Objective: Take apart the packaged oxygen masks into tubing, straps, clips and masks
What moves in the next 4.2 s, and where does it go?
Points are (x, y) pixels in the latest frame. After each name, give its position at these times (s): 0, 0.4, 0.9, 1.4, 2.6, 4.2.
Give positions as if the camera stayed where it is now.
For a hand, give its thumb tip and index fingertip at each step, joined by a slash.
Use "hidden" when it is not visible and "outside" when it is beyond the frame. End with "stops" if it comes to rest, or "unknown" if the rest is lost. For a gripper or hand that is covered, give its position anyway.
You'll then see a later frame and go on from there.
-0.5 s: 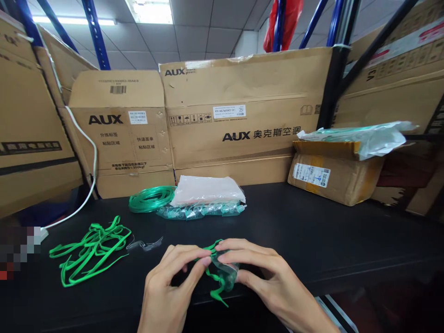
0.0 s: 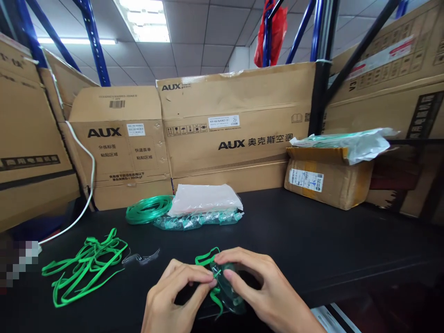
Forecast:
clear green oxygen mask: (230, 286) (229, 284) (227, 283) (226, 279) (223, 272) (244, 255)
green elastic strap: (212, 279) (204, 272) (203, 281) (206, 279) (206, 273) (208, 273)
left hand: (210, 279)/(211, 284) (212, 281)/(210, 267) (213, 280)/(213, 273) (211, 282)/(211, 272) (212, 282)/(210, 271) (185, 293)/(188, 269)
right hand: (225, 271)/(216, 268) (219, 273)/(215, 280) (220, 272)/(214, 279) (230, 269)/(225, 278) (222, 265)/(221, 277) (244, 260)/(234, 241)

